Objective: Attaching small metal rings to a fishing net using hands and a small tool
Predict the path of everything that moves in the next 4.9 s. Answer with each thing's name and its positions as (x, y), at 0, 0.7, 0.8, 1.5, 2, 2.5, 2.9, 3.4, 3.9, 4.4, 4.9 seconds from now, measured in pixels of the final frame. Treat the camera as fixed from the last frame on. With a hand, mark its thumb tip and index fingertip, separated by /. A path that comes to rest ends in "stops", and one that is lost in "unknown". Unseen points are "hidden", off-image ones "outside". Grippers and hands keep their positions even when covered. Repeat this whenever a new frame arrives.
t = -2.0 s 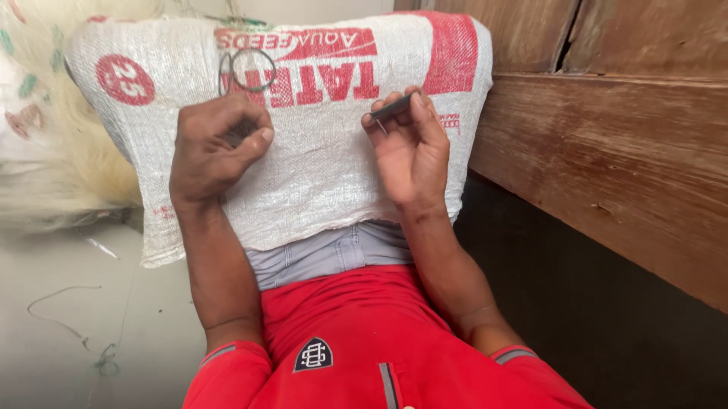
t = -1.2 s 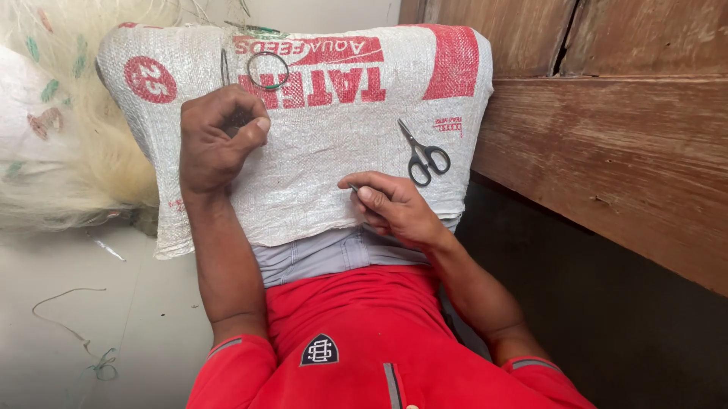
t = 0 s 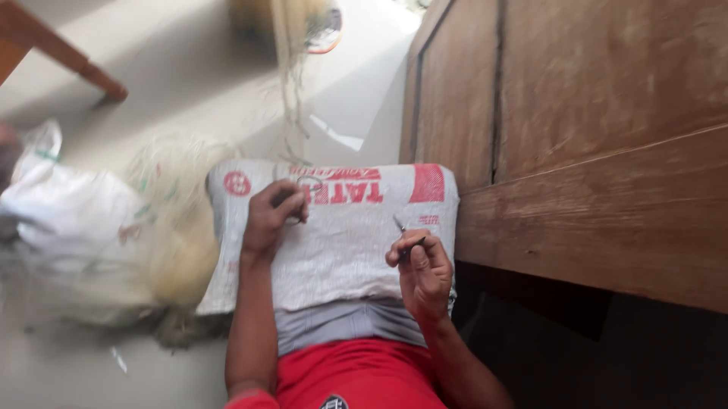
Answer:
small black netting needle: (412, 245) (367, 371) (336, 370) (254, 388) (384, 237) (338, 206) (341, 211) (336, 205) (342, 209) (353, 252) (349, 217)
small dark metal ring: (291, 216) (302, 240) (303, 239) (318, 234) (305, 232) (308, 230) (310, 228) (311, 225) (315, 224) (312, 219) (306, 219)
small dark metal ring: hidden (331, 222) (328, 225) (340, 218) (336, 212) (333, 206) (330, 201) (327, 197) (334, 198) (331, 195) (326, 196)
translucent fishing net with attached rings: (291, 97) (321, 122) (324, 125) (334, 136) (320, 133) (314, 135) (316, 131) (311, 137) (321, 138) stops
left hand: (302, 194)/(303, 193) (302, 219)/(307, 222) (304, 219)/(311, 223) (316, 231)/(325, 223) (304, 216)/(309, 218) (309, 216)/(312, 216) (308, 215)/(312, 218) (308, 212)/(312, 215) (317, 213)/(321, 214) (313, 204)/(317, 208) (305, 201)/(308, 207)
right hand: (417, 245)/(408, 243) (356, 375)/(337, 364) (332, 378)/(319, 367) (266, 391)/(254, 371) (365, 232)/(355, 221) (339, 208)/(329, 199) (341, 214)/(332, 206) (344, 205)/(333, 200) (347, 209)/(339, 196) (353, 271)/(347, 266) (356, 208)/(345, 213)

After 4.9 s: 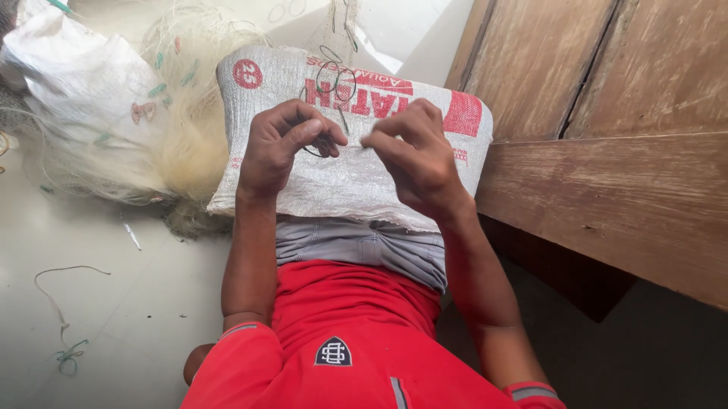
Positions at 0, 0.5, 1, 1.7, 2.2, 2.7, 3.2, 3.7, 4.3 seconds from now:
small black netting needle: (367, 150) (367, 116) (362, 118) (354, 121) (350, 117) stops
left hand: (318, 125)/(321, 133) (320, 129)/(325, 136) (318, 127)/(320, 134) (320, 130)/(327, 129) (326, 131)/(328, 129) (327, 135)/(327, 130) stops
right hand: (378, 140)/(362, 145) (383, 114)/(364, 110) (342, 216)/(326, 209) (358, 116)/(353, 115) (356, 115)/(350, 112) (358, 114)/(352, 110) (357, 117)/(350, 112) (358, 116)/(350, 111) (357, 119)/(345, 115)

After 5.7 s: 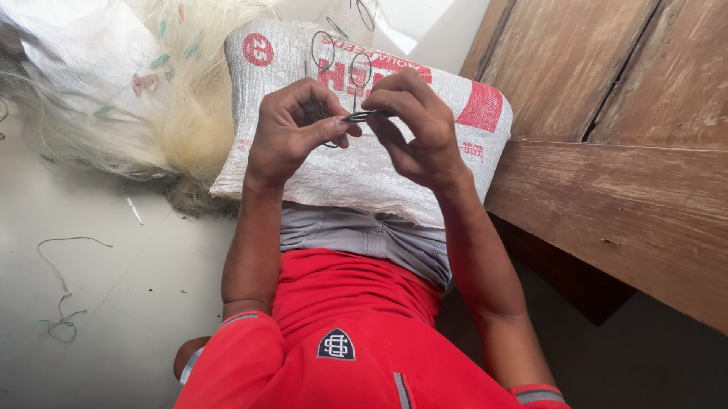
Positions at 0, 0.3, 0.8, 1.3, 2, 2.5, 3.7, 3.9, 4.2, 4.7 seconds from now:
small black netting needle: (362, 116) (351, 127) (367, 145) (382, 160) (404, 158) (406, 169) (462, 159) (444, 168) (433, 145) (412, 99)
small dark metal ring: (331, 137) (331, 134) (332, 136) (329, 130) (335, 135) hidden (321, 125) (323, 128) (326, 133) (332, 141)
small dark metal ring: (355, 103) (354, 105) (354, 107) (350, 100) (371, 124) (366, 123) (364, 121) (364, 124) (355, 112) (364, 117)
translucent fishing net with attached rings: (347, 32) (348, 30) (349, 35) (347, 24) (358, 39) (355, 41) (361, 39) (361, 40) (361, 30) (366, 34)
left hand: (348, 130)/(339, 115) (346, 128)/(338, 115) (341, 123)/(338, 124) (342, 111)/(337, 114) (329, 120)/(319, 125) (343, 140)/(324, 133) (357, 140)/(326, 140) (348, 137)/(319, 139) (324, 131)/(307, 126) (321, 158)/(312, 136)
right hand: (365, 120)/(362, 106) (338, 132)/(332, 120) (319, 246)/(309, 240) (359, 149)/(361, 136) (380, 161)/(373, 154) (385, 178)/(375, 172) (434, 173)/(423, 167) (419, 170)/(409, 165) (429, 136)/(417, 106) (398, 98)/(387, 100)

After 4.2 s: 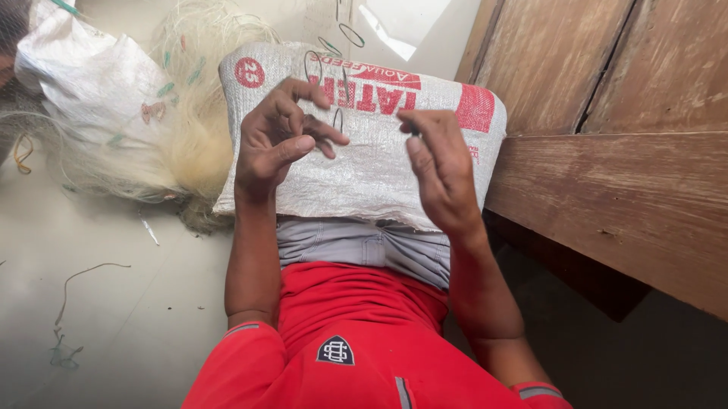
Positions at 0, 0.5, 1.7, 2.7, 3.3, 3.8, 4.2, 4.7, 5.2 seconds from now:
small black netting needle: (413, 146) (387, 105) (284, 243) (366, 151) (363, 152) (388, 159) (389, 177) (390, 197) (403, 217)
small dark metal ring: (312, 143) (316, 150) hidden (318, 154) (317, 154) (314, 154) (312, 155) (315, 157) (325, 160)
small dark metal ring: (338, 122) (345, 125) (358, 143) hidden hidden hidden hidden hidden hidden
translucent fishing net with attached rings: (336, 44) (339, 48) (344, 47) (343, 56) stops
left hand: (310, 142)/(293, 139) (307, 167)/(297, 147) (319, 163)/(316, 153) (339, 161)/(320, 158) (342, 166)/(325, 163) (338, 163)/(324, 160) (338, 164)/(324, 159) (335, 162)/(327, 157) (328, 159)/(324, 159)
right hand: (408, 138)/(396, 111) (374, 104)/(362, 107) (281, 260)/(272, 268) (375, 156)/(362, 144) (368, 157)/(375, 135) (384, 164)/(380, 144) (442, 184)/(436, 166) (362, 188)/(358, 184) (378, 205)/(370, 203)

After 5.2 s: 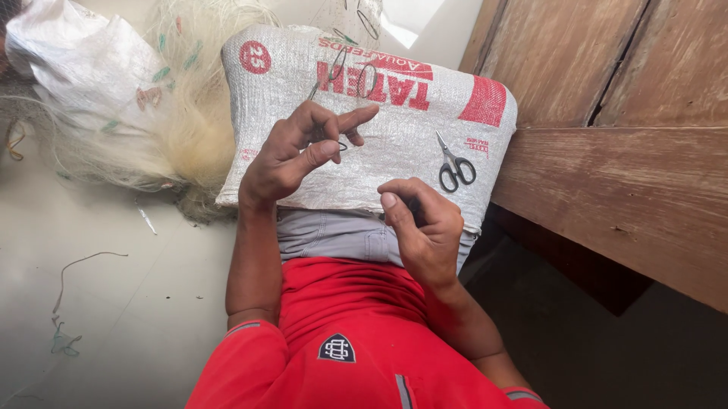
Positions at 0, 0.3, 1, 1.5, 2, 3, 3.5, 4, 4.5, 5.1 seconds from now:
small black netting needle: (413, 207) (418, 210) (414, 214) (448, 210) (457, 204) (403, 138) (406, 134) (408, 132) (400, 127) (393, 121)
small dark metal ring: (332, 145) (333, 148) (335, 153) (332, 158) (331, 158) (323, 110) (336, 126) (335, 109) (326, 113) (326, 100)
small dark metal ring: hidden hidden hidden hidden hidden (376, 111) (382, 107) (389, 110) (384, 107) (367, 93)
translucent fishing net with attached rings: (355, 38) (356, 37) (357, 37) (358, 40) (357, 40) (356, 33) (351, 42) (352, 42) (343, 48) (336, 39)
left hand: (335, 144)/(331, 144) (340, 147)/(338, 147) (337, 154)/(335, 155) (331, 159)/(332, 159) (332, 158)/(331, 158) (310, 100)/(309, 94) (317, 81)/(308, 87) (330, 90)/(332, 79) (310, 87)/(315, 85) (326, 90)/(314, 81)
right hand: (387, 194)/(378, 192) (395, 199)/(387, 196) (394, 210)/(385, 209) (428, 220)/(421, 219) (439, 208)/(436, 208) (375, 127)/(380, 106) (375, 121)/(386, 101) (376, 119)/(389, 101) (364, 114)/(382, 95) (358, 108)/(377, 86)

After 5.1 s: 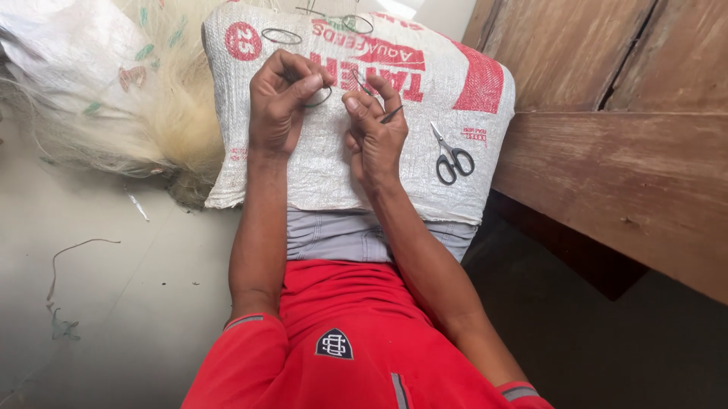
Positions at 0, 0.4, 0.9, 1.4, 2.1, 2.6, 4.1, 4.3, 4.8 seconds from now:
small black netting needle: (390, 115) (393, 113) (393, 111) (390, 113) (393, 110) (397, 117) hidden (382, 44) (353, 75)
small dark metal ring: (317, 95) (325, 85) (318, 98) (320, 100) (329, 96) (328, 96) (331, 90) (324, 91) (333, 93)
small dark metal ring: (363, 84) (365, 76) (362, 72) (362, 74) (361, 74) (362, 64) (362, 47) (367, 38) (359, 52)
translucent fishing net with attached rings: (328, 25) (345, 8) (339, 2) (340, 5) (348, 5) (348, 3) (354, 10) (345, 8) (341, 4)
left hand: (318, 84)/(303, 74) (319, 69)/(310, 64) (313, 78)/(303, 70) (315, 72)/(317, 64) (319, 73)/(312, 71) (322, 74)/(309, 75) (322, 71)/(319, 82) (317, 70)/(315, 80) (324, 75)/(323, 84)
right hand: (352, 102)/(373, 75) (359, 102)/(372, 83) (355, 97)/(372, 86) (354, 101)/(366, 95) (359, 99)/(369, 94) (370, 100)/(377, 96) (359, 54)/(352, 16) (390, 51)/(376, 36) (364, 78)/(359, 66)

